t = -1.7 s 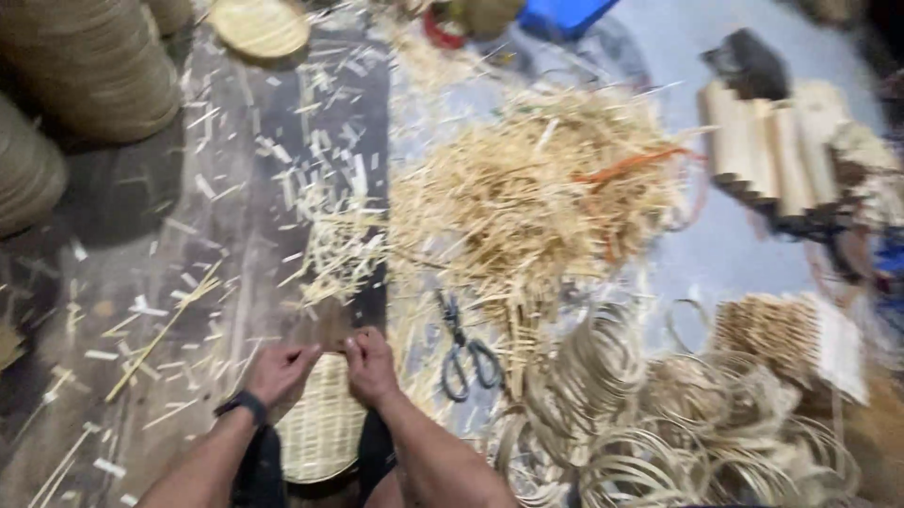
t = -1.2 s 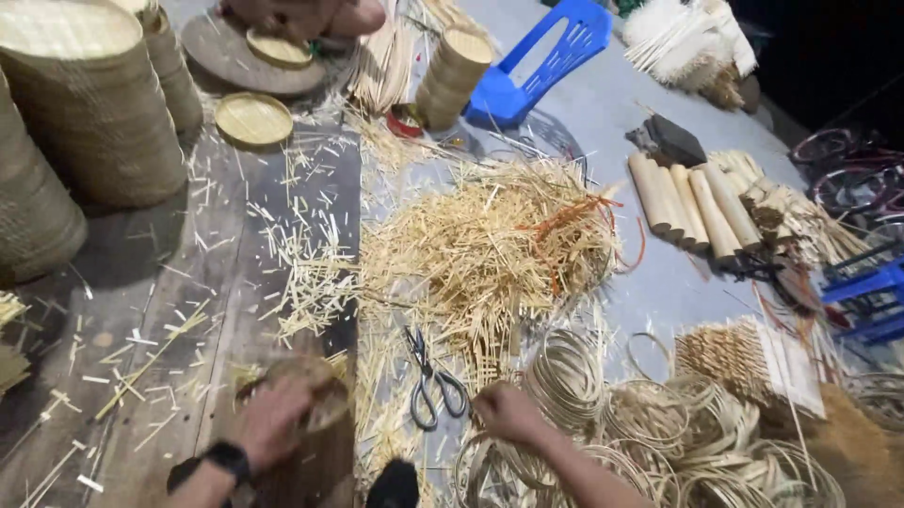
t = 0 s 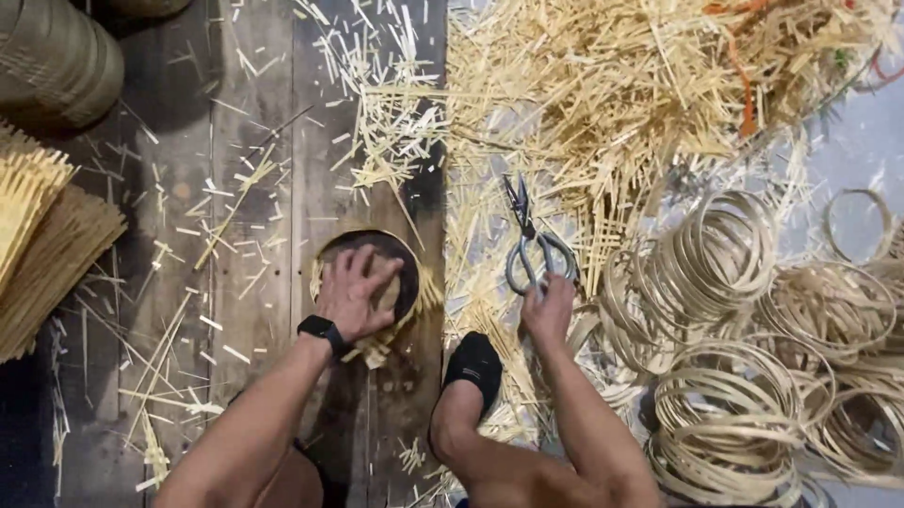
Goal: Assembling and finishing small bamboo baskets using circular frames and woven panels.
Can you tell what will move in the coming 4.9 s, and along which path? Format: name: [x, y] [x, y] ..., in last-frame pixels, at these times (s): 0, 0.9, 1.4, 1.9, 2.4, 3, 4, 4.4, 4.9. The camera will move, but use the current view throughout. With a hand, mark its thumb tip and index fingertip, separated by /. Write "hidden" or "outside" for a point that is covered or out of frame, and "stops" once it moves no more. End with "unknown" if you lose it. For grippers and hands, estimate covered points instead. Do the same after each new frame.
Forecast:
large metal scissors: [533, 240] [419, 279] [437, 282] [439, 276] [426, 270] [433, 267] [426, 269] [425, 264] [432, 270]
left hand: [388, 318]/[399, 260] [410, 315]/[380, 254] [397, 329]/[390, 265] [400, 317]/[360, 251] [400, 320]/[379, 254] [403, 313]/[364, 247] [380, 329]/[410, 274] [397, 326]/[392, 260] [380, 340]/[408, 287]
right hand: [528, 287]/[546, 274] [459, 301]/[479, 285] [472, 296]/[486, 283] [465, 288]/[490, 280] [456, 285]/[482, 272] [457, 289]/[483, 269] [455, 289]/[479, 273] [450, 285]/[479, 273] [461, 281]/[480, 270]

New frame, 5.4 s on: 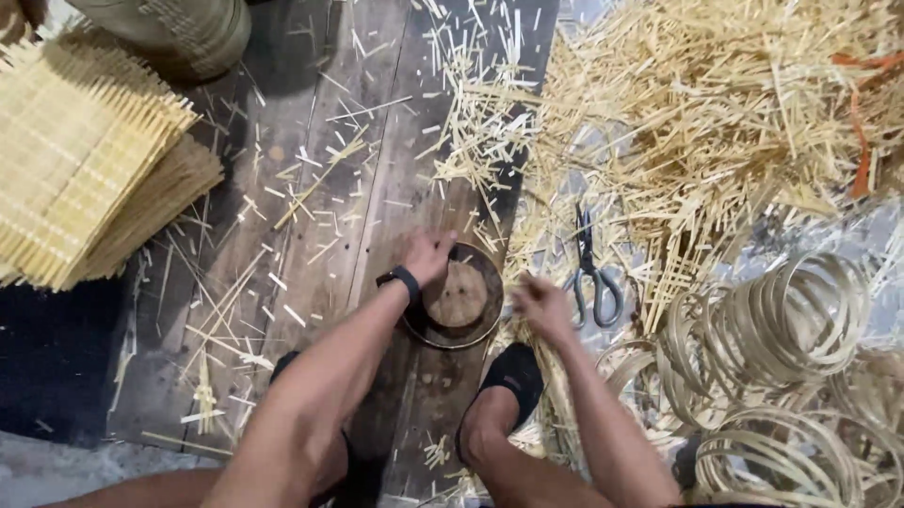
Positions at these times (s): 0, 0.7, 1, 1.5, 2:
round dark wooden mold: [453, 295] [450, 287] [460, 272] [465, 257] [486, 254]
small round woven bamboo basket: [452, 298] [450, 292] [457, 275] [462, 260] [481, 248]
left hand: [455, 230]/[446, 224] [431, 244]/[434, 228] [421, 249]/[416, 247] [442, 271]/[445, 267] [450, 264]/[447, 238]
right hand: [513, 291]/[520, 280] [494, 298]/[493, 296] [507, 283]/[509, 289] [497, 297]/[497, 300] [514, 261]/[527, 243]

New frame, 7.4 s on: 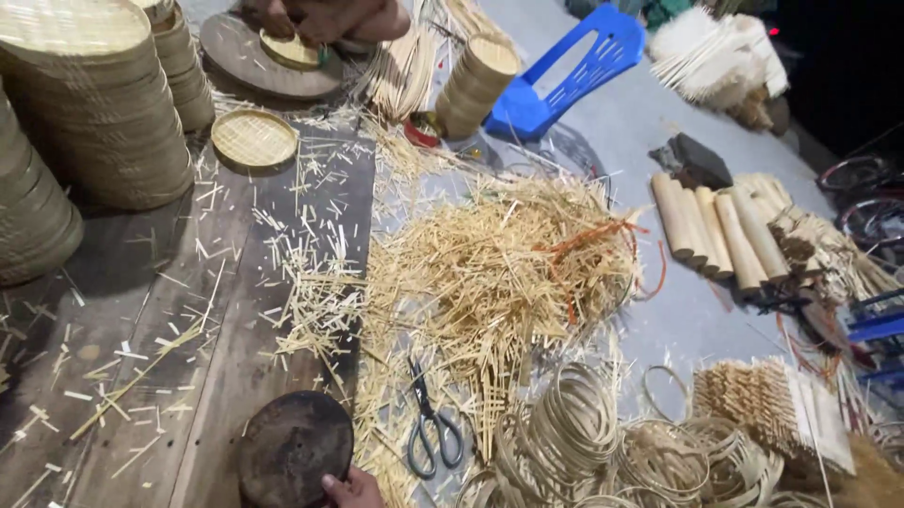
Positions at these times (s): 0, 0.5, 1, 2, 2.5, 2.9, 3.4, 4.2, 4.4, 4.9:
round dark wooden mold: [295, 449] [300, 458] [306, 468] hidden hidden hidden hidden hidden hidden hidden
woven bamboo panel: hidden hidden outside [299, 447] [318, 444] stops
thin bamboo ring: hidden hidden hidden hidden hidden [579, 430] [581, 453] [530, 480] [408, 438] [375, 504]

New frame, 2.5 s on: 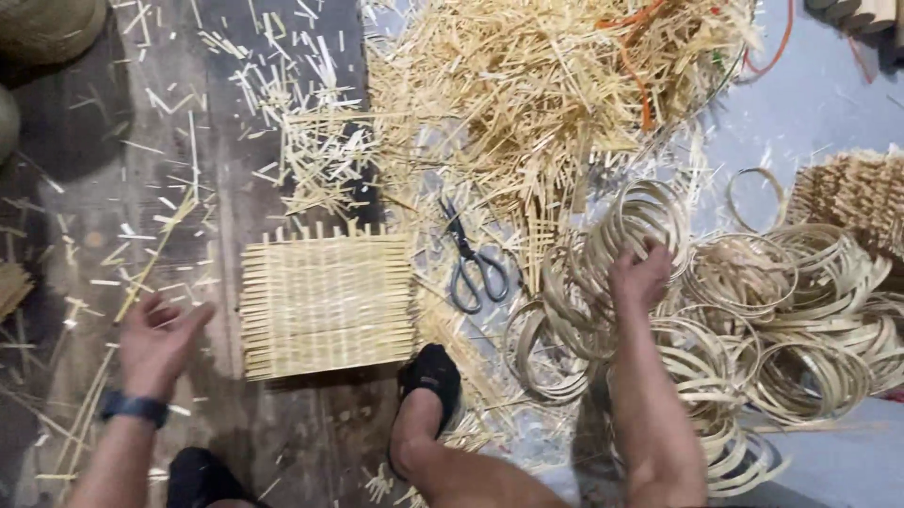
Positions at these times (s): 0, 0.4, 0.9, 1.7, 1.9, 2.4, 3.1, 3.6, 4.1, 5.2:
thin bamboo ring: hidden [621, 262] [620, 286] [557, 332] [409, 309] [376, 380] [350, 320] [346, 352] [344, 323] [335, 291]
left hand: [211, 310]/[157, 300] [202, 315]/[153, 296] [246, 293]/[192, 261] [354, 281]/[350, 262] [352, 263]/[370, 257] [328, 253]/[351, 312] [281, 269]/[297, 289] [303, 286]/[303, 312] [272, 281]/[284, 302] [279, 295]/[274, 291]
right hand: [633, 244]/[647, 246] [599, 284]/[597, 286] [593, 323]/[600, 323] [521, 331]/[528, 332] [384, 399]/[395, 359] [340, 310]/[338, 298] [415, 254]/[401, 279] [368, 262]/[395, 288] [394, 254]/[416, 295] [389, 287]/[394, 280]

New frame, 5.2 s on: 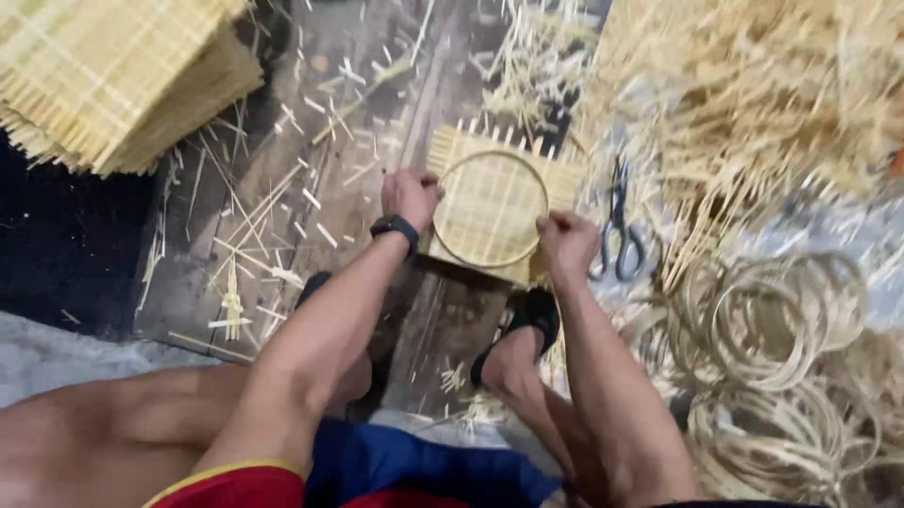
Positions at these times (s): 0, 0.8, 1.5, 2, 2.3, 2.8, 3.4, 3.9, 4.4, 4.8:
round dark wooden mold: hidden hidden hidden hidden hidden hidden hidden hidden [477, 232] [462, 218]
woven bamboo panel: [494, 206] [494, 206] [504, 205] [509, 211] [503, 217] [500, 220] [508, 204] [493, 231] [513, 213] [481, 225]
thin bamboo ring: [490, 209] [487, 213] [499, 223] [503, 227] [497, 224] [494, 227] [499, 227] [489, 239] [495, 213] [465, 220]
left hand: [441, 187]/[437, 181] [437, 198]/[429, 190] [503, 179]/[501, 166] [509, 175]/[513, 170] [510, 172]/[510, 166] [507, 172]/[510, 165] [510, 164]/[510, 164] [507, 172]/[493, 182] [514, 233]/[506, 194] [466, 259]/[450, 210]
right hand: [541, 230]/[547, 227] [541, 222]/[544, 221] [448, 274]/[477, 206] [449, 291]/[470, 231] [480, 279]/[477, 273] [475, 276]/[467, 281] [449, 259]/[473, 203] [529, 181]/[531, 202] [678, 275]/[686, 301] [591, 276]/[618, 261]

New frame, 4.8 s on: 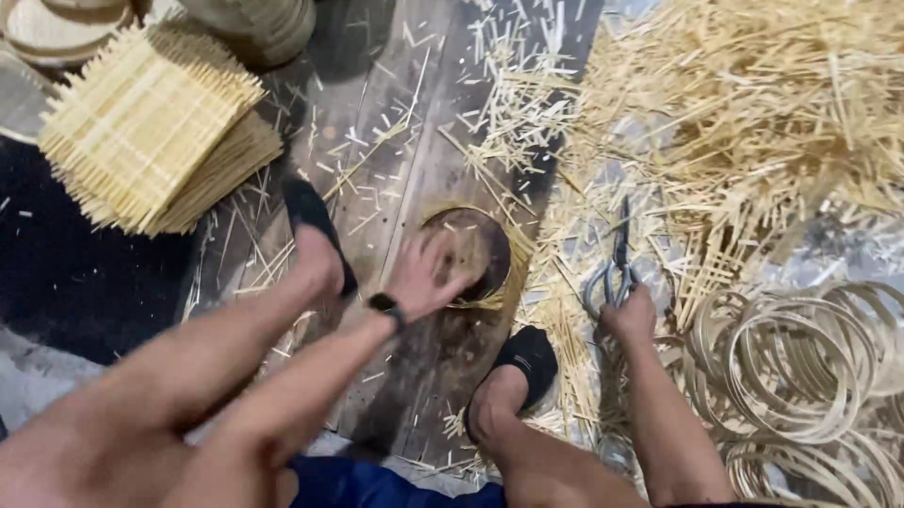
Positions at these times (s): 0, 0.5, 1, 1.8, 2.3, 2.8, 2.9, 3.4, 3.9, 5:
large metal scissors: [619, 265] [559, 297] [548, 272] [577, 268] [585, 311] [590, 322] [572, 305] [554, 277] [552, 283] [556, 289]
round dark wooden mold: [465, 254] [463, 278] [465, 267] [465, 265] [469, 274] [469, 274] [469, 274] [465, 264] [471, 282] [462, 276]
woven bamboo panel: [472, 260] [460, 282] [461, 269] [456, 259] [467, 272] [467, 272] [467, 272] [458, 261] [463, 279] [458, 273]
thin bamboo ring: [468, 255] [462, 281] [465, 270] [463, 265] [468, 274] [468, 274] [468, 274] [464, 266] [471, 282] [462, 276]
left hand: [469, 292]/[452, 247] [471, 310]/[491, 251] [479, 309]/[478, 238] [487, 304]/[473, 232] [565, 295]/[568, 256] [537, 180]/[501, 125] [511, 238]/[459, 186] [493, 295]/[461, 233] [478, 316]/[495, 247] [480, 325]/[489, 249]
right hand: [608, 305]/[636, 288] [559, 321]/[584, 303] [563, 287]/[584, 281] [570, 291]/[601, 296] [590, 348]/[547, 347] [583, 342]/[602, 339] [567, 333]/[598, 319] [564, 288]/[584, 282] [550, 300]/[584, 282] [565, 304]/[585, 297]

